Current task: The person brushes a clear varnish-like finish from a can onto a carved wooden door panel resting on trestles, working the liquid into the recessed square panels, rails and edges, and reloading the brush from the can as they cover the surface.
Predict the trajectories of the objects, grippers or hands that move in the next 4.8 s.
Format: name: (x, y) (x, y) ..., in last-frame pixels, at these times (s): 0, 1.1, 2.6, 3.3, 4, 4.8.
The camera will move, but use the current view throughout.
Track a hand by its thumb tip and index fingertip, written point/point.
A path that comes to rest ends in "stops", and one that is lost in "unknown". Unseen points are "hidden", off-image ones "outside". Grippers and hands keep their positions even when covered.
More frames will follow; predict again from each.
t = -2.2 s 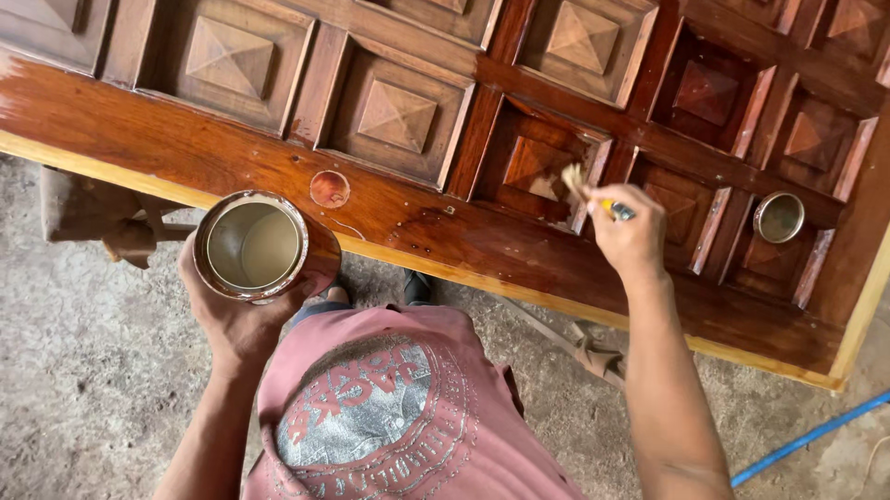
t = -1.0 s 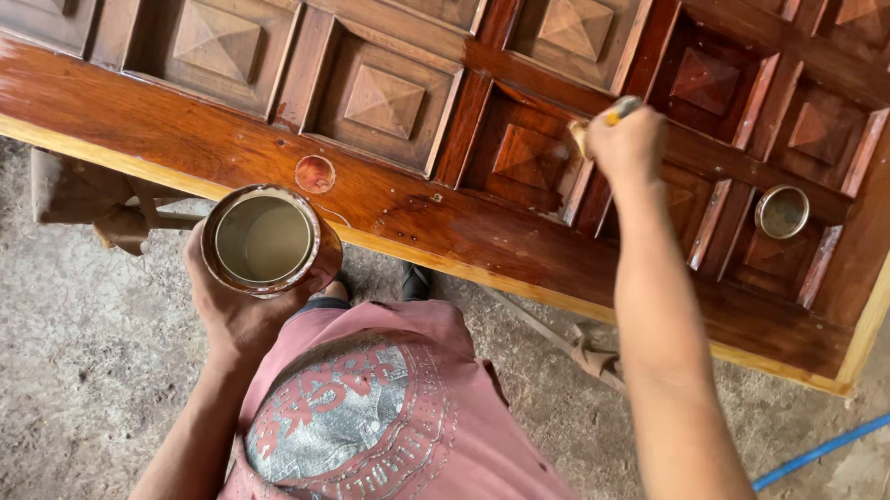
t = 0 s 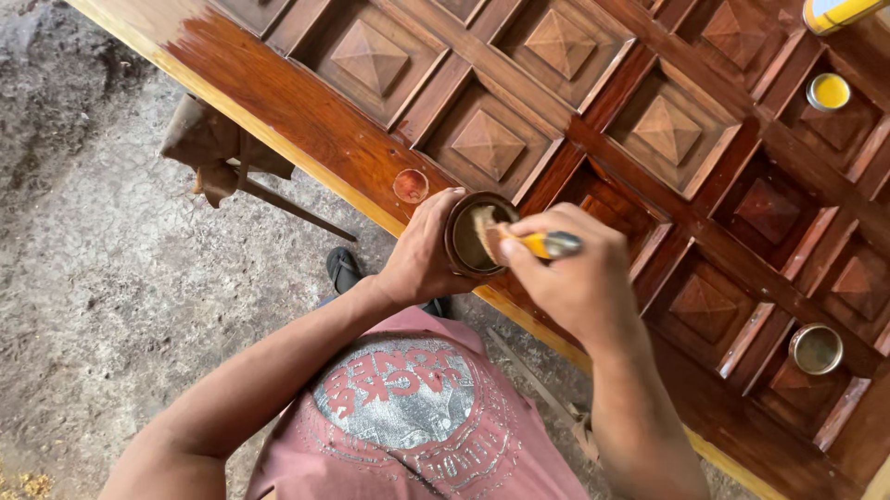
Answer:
open red-brown varnish can: (477, 235) (473, 227) (389, 224) (320, 223) (275, 211) (178, 146)
yellow-handled paintbrush: (523, 240) (660, 238) (615, 267) (511, 156) (457, 170) (452, 45)
left hand: (481, 275)/(463, 192) (483, 271)/(468, 188) (423, 258)/(365, 191) (360, 256)/(276, 195) (321, 239)/(229, 187) (210, 185)/(133, 109)
right hand: (510, 240)/(518, 233) (650, 238)/(655, 241) (607, 271)/(613, 270) (487, 171)/(494, 168) (452, 167)/(462, 166) (442, 31)/(451, 36)

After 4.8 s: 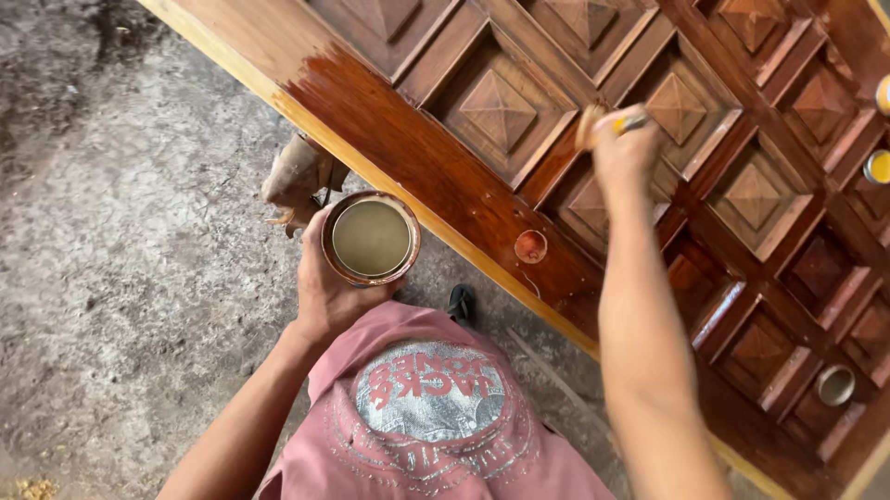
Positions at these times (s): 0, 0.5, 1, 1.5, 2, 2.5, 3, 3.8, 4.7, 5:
open red-brown varnish can: (370, 240) (323, 215) (291, 208) (314, 218) (373, 253) (438, 291) (451, 278) (488, 256) (485, 250) (512, 235)
yellow-handled paintbrush: (609, 126) (551, 181) (472, 266) (582, 204) (608, 171) (617, 148) (605, 246) (636, 181) (679, 187) (687, 218)
left hand: (396, 277)/(330, 204) (355, 258)/(282, 172) (324, 252)/(252, 171) (347, 260)/(280, 183) (413, 280)/(332, 224) (475, 303)/(404, 267) (485, 296)/(419, 254) (512, 294)/(459, 225) (509, 289)/(458, 216) (522, 276)/(489, 200)
right hand: (604, 112)/(609, 116) (545, 177)/(540, 189) (479, 274)/(483, 269) (585, 222)/(585, 209) (595, 169)/(595, 171) (607, 159)/(606, 166) (606, 251)/(607, 247) (618, 185)/(616, 196) (682, 176)/(689, 178) (681, 219)/(688, 205)

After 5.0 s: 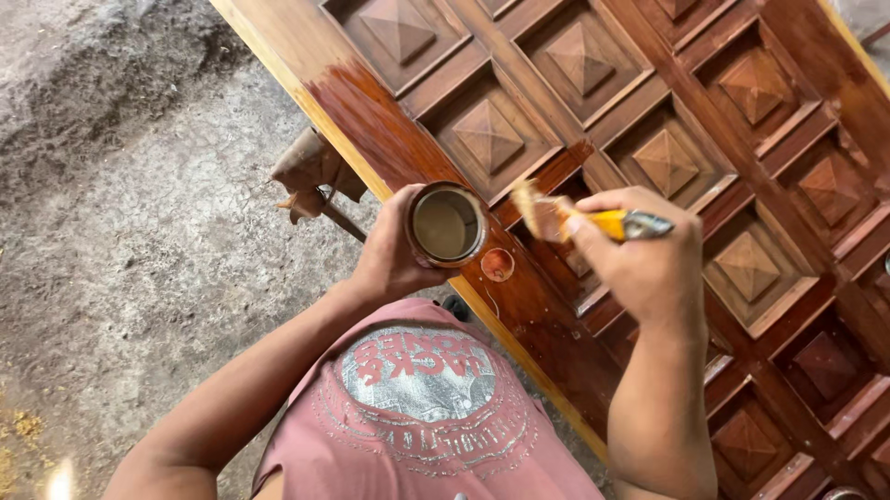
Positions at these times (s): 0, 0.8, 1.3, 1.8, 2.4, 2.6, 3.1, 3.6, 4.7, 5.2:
open red-brown varnish can: (445, 226) (480, 228) (481, 242) (438, 228) (407, 229) (411, 231) (435, 232) (443, 236) (474, 198) (472, 134)
yellow-handled paintbrush: (587, 221) (606, 260) (648, 197) (616, 153) (619, 170) (683, 231) (590, 199) (570, 210) (531, 221) (540, 194)
left hand: (453, 271)/(424, 186) (492, 272)/(465, 182) (482, 283)/(456, 198) (454, 273)/(407, 192) (426, 276)/(378, 196) (428, 276)/(382, 195) (450, 275)/(409, 195) (455, 283)/(415, 198) (464, 253)/(471, 161) (459, 197)/(478, 100)
right hand: (581, 221)/(589, 209) (616, 255)/(618, 246) (646, 203)/(651, 198) (600, 146)/(605, 150) (610, 174)/(612, 166) (680, 219)/(684, 222) (599, 212)/(592, 206) (575, 205)/(570, 201) (518, 222)/(535, 211) (538, 191)/(548, 190)

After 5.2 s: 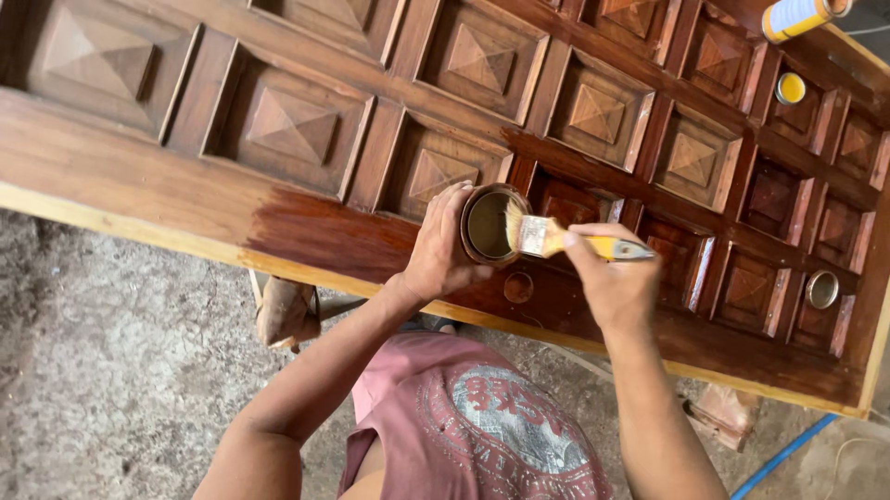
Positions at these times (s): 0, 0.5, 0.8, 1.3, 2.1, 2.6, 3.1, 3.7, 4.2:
open red-brown varnish can: (491, 226) (427, 94) (399, 71) (407, 73) stops
yellow-handled paintbrush: (573, 242) (633, 232) (688, 231) (625, 200) (615, 265) (601, 263) (629, 216) (609, 256) (614, 253)
left hand: (489, 270)/(469, 186) (457, 139)/(392, 55) (432, 111)/(361, 33) (409, 147)/(361, 116) stops
right hand: (572, 241)/(576, 233) (657, 236)/(652, 232) (724, 234)/(705, 235) (626, 208)/(627, 200) (616, 266)/(615, 260) (599, 269)/(598, 264) (615, 225)/(613, 232) (604, 265)/(597, 259) (609, 256)/(608, 253)

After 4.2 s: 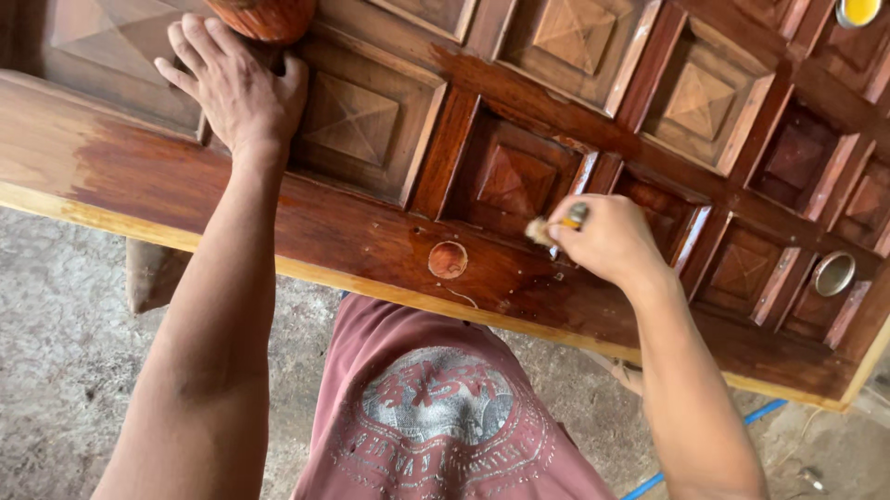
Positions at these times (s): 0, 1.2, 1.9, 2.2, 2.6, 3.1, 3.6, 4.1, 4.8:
open red-brown varnish can: (263, 14) (263, 14) (263, 14) (263, 14) (263, 14) (263, 14) (263, 14) outside (223, 48)
yellow-handled paintbrush: (559, 225) (587, 121) outside outside (499, 24) (477, 56) (623, 114) (640, 158) (497, 226)
left hand: (289, 63)/(209, 19) (291, 59)/(213, 23) (299, 60)/(215, 21) (301, 57)/(213, 18) (305, 55)/(216, 16) (305, 53)/(216, 14) (283, 47)/outside (287, 8)/outside (291, 107)/(203, 7)
right hand: (552, 228)/(551, 223) (561, 122)/(565, 117) outside outside (490, 8)/(496, 11) (483, 31)/(493, 34) (608, 103)/(617, 118) (621, 145)/(621, 148) (487, 222)/(494, 215)

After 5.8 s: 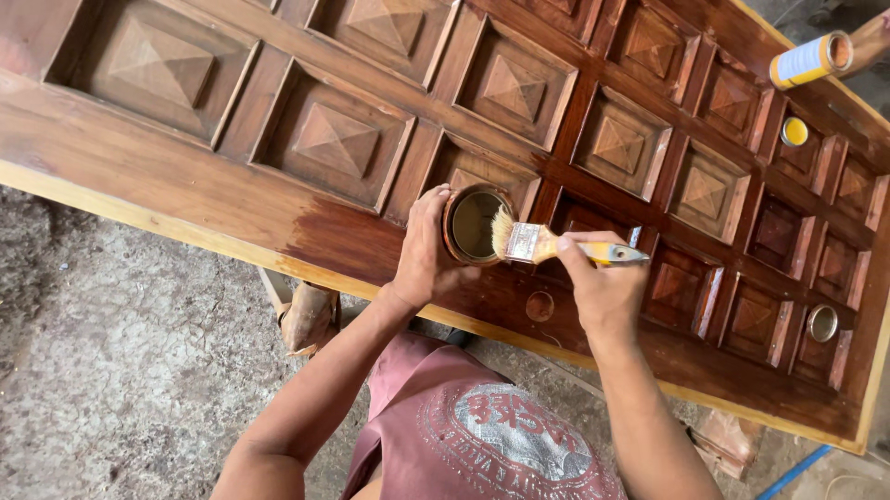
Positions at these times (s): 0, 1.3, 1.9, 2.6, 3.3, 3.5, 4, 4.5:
open red-brown varnish can: (476, 226) (436, 80) stops
yellow-handled paintbrush: (565, 246) (684, 215) (621, 127) (669, 118) (646, 163) (616, 155) (634, 168) (644, 129)
left hand: (480, 270)/(444, 191) (436, 146)/(380, 100) (444, 141)/(383, 114) stops
right hand: (565, 243)/(570, 241) (691, 212)/(695, 206) (619, 135)/(617, 129) (663, 105)/(665, 114) (633, 169)/(628, 168) (628, 164)/(623, 158) (633, 171)/(631, 167) (637, 125)/(633, 131)

